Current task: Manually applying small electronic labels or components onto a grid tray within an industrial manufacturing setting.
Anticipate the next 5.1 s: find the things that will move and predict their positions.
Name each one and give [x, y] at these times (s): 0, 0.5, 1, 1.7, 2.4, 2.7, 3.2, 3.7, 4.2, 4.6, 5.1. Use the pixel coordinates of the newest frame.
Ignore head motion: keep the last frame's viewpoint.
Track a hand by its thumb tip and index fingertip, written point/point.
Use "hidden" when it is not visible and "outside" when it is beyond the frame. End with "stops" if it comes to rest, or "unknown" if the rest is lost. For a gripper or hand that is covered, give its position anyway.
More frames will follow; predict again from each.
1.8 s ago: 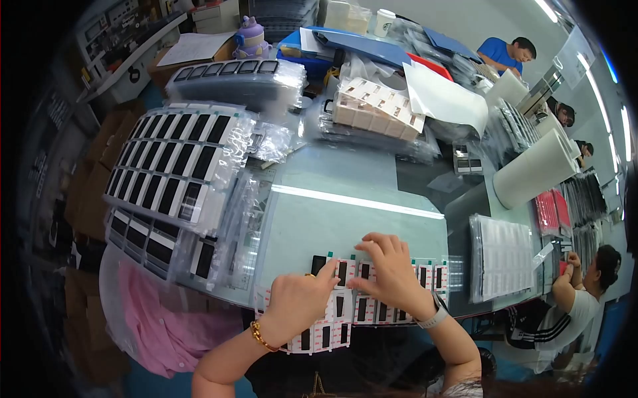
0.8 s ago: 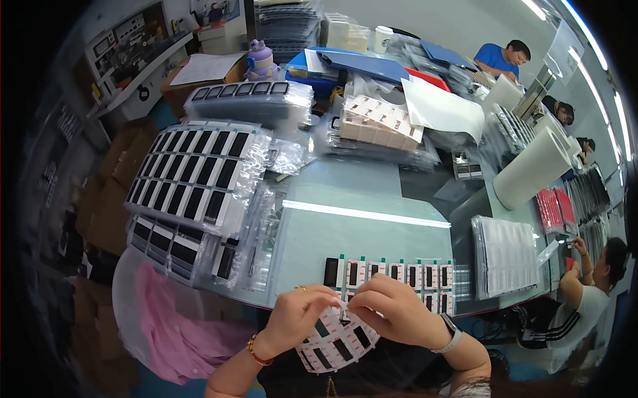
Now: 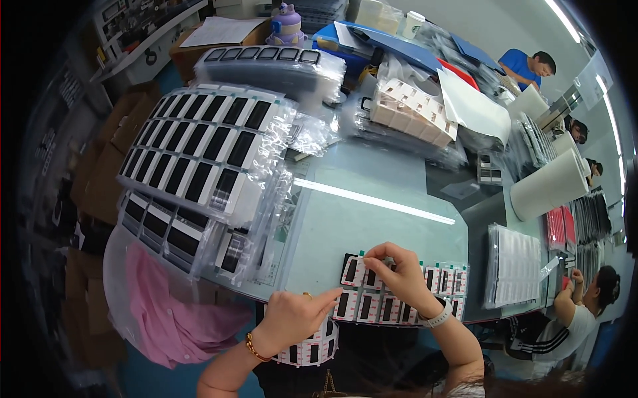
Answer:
white and red label backing sheet: [309, 346] [310, 347] [311, 346] [317, 345] [316, 342] [316, 340] [346, 321] [402, 100] [393, 94] stops
small white and red label: [353, 271] [352, 273] [353, 272] [351, 269] [351, 272] [350, 272] [351, 275] [351, 275] [351, 275] [354, 274] [379, 262]
clear sheet of black panels with green tabs: [395, 303] [395, 303] [395, 303] [395, 303] [395, 303] [395, 303] [395, 303] [395, 303] [387, 298] [396, 304] [413, 296]
left hand: [332, 304]/[339, 291] [333, 304]/[339, 291] [334, 304]/[343, 286] [340, 304]/[347, 285] [341, 285]/[347, 255] [333, 283]/[350, 254] [335, 280]/[341, 253] [306, 307]/[309, 282] [308, 318]/[306, 308] [306, 303]/[312, 313] [316, 277]/[312, 284]
right hand: [366, 261]/[366, 258] [365, 262]/[366, 259] [365, 262]/[365, 258] [363, 263]/[366, 258] [377, 267]/[364, 246] [380, 290]/[358, 268] [364, 350]/[349, 323] [446, 110]/[430, 116] [478, 287]/[465, 295] [453, 320]/[441, 324] [471, 307]/[471, 306]

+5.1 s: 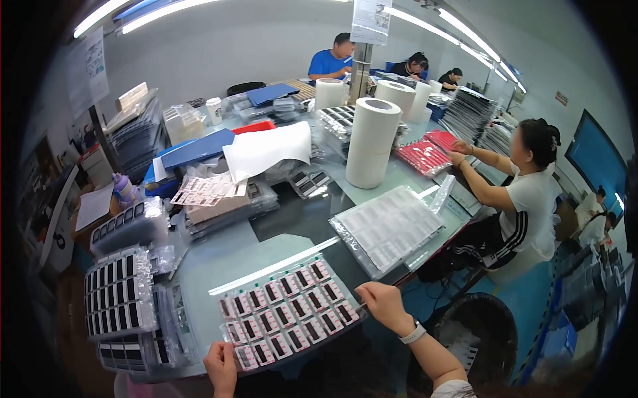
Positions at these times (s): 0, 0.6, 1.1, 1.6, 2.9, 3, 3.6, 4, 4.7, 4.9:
clear sheet of black panels with green tabs: [287, 315] [285, 315] [285, 315] [286, 314] [270, 319] stops
transparent cover film: [389, 227] [389, 227] [390, 225] [389, 225] [284, 314] [284, 314] [286, 314] [281, 327] stops
left hand: [226, 343]/[229, 349] [223, 343]/[227, 350] [226, 346]/[230, 354] [227, 346]/[230, 354] [234, 344]/[238, 354] [236, 344]/[240, 352] [234, 350]/[230, 345] [225, 360]/[223, 355] stops
right hand: [361, 288]/[363, 287] [387, 270]/[387, 265] [386, 268]/[387, 265] [384, 271]/[384, 266] [323, 339]/[324, 336] [311, 346]/[313, 342] [369, 309]/[364, 299] [360, 328]/[357, 323] [355, 314]/[333, 311] [336, 322]/[331, 317]

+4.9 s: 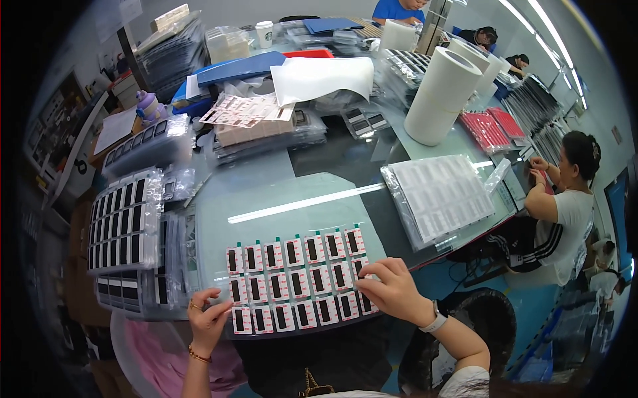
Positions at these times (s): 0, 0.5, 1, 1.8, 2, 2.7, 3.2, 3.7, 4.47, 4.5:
clear sheet of black panels with green tabs: [299, 284] [299, 284] [299, 284] [415, 226] [456, 186] [440, 194] [444, 195] [442, 194] [438, 198] [439, 199]
transparent cover film: [299, 283] [300, 283] [300, 283] [403, 222] [446, 185] [434, 195] stops
left hand: [229, 310]/[229, 303] [230, 310]/[230, 303] [228, 309]/[228, 303] [293, 231]/[291, 236] [383, 181]/[378, 188] [399, 182]/[393, 190] [395, 186]/[388, 192] [396, 188]/[390, 195] stops
right hand: [363, 289]/[360, 283] [382, 288]/[384, 284] [398, 295]/[402, 286] [495, 179]/[493, 183] [510, 150]/[510, 157] [474, 166]/[475, 171] [475, 175]/[476, 181] stops

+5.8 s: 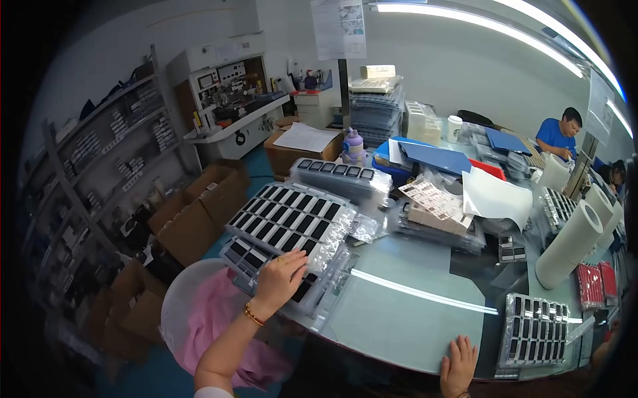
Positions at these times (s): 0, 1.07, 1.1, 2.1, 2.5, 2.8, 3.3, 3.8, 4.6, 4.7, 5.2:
clear sheet of black and white panels: [290, 221] [449, 325] [441, 326] [420, 323] stops
crinkled clear protective film: [290, 221] [449, 325] [441, 326] [420, 323] [419, 321] [418, 320] [419, 319] [421, 321] [428, 322] stops
left hand: [306, 270]/[306, 258] [398, 286]/[401, 287] [394, 284]/[396, 285] [386, 268]/[388, 263] [376, 280]/[385, 265] [380, 283]/[388, 271] [377, 283]/[387, 274] [377, 285]/[387, 273] [415, 294]/[422, 277] [419, 296]/[423, 278] [440, 334]/[443, 319]
right hand: [445, 360]/[454, 342] [471, 334]/[483, 318] [464, 341]/[468, 327] [389, 277]/[390, 274] [392, 281]/[393, 277] [399, 296]/[399, 291] [405, 318]/[405, 311] [413, 344]/[415, 340] [437, 297]/[437, 288] [435, 297]/[437, 294] [448, 298]/[449, 294]

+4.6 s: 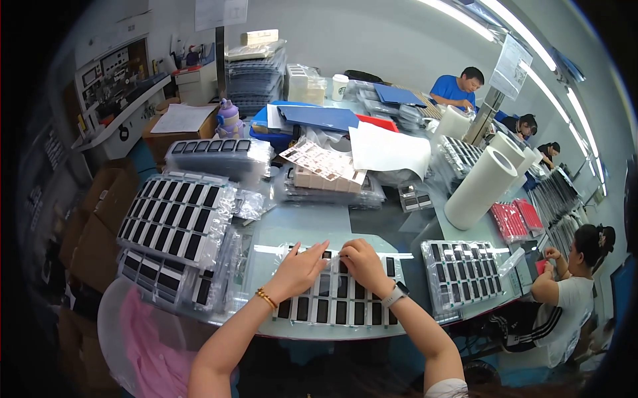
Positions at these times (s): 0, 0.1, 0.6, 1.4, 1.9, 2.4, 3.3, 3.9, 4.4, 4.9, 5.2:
left hand: [320, 263]/[322, 244] [325, 264]/[324, 244] [361, 298]/[358, 281] [385, 301]/[389, 281] [389, 303]/[393, 279] [390, 305]/[393, 281] [376, 307]/[381, 285] [374, 306]/[377, 284] [283, 246]/[286, 240] [278, 259]/[284, 243] [275, 262]/[282, 244]
right hand: [344, 260]/[342, 251] [343, 260]/[344, 257] [357, 258]/[357, 254] [371, 262]/[371, 258] [386, 263]/[386, 259] [390, 264]/[391, 261] [389, 278]/[393, 272] [382, 290]/[378, 282] [342, 306]/[339, 278] [318, 310]/[305, 297] [320, 313]/[304, 299]

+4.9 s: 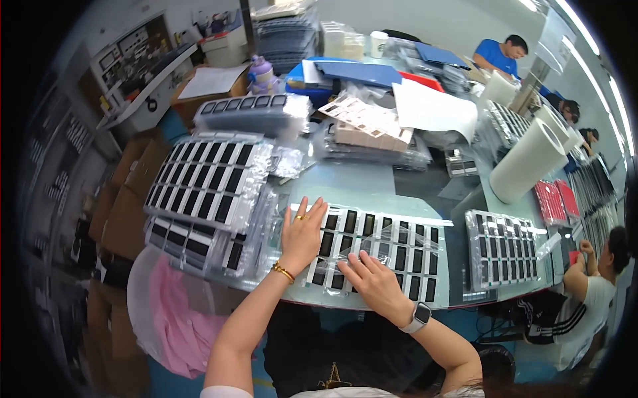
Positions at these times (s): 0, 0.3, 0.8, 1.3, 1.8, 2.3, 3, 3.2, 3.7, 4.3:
crinkled clear protective film: [377, 257] [376, 256] [380, 257] [378, 262] [380, 263] [383, 271] [391, 266] [389, 270] [393, 268] [388, 279]
left hand: [317, 221]/[324, 204] [314, 223]/[323, 204] [313, 233]/[321, 213] [313, 233]/[321, 213] [313, 234]/[321, 214] [313, 233]/[320, 214] [340, 220]/[344, 201] [388, 234]/[394, 215] [393, 241]/[396, 221] [422, 238]/[425, 224]
right hand: [356, 277]/[344, 263] [358, 281]/[343, 265] [334, 283]/[327, 269] [372, 301]/[364, 291] [377, 259]/[369, 252] [394, 282]/[370, 276] [406, 254]/[393, 240] [398, 260]/[392, 250] [389, 297]/[394, 284] [402, 275]/[397, 260]

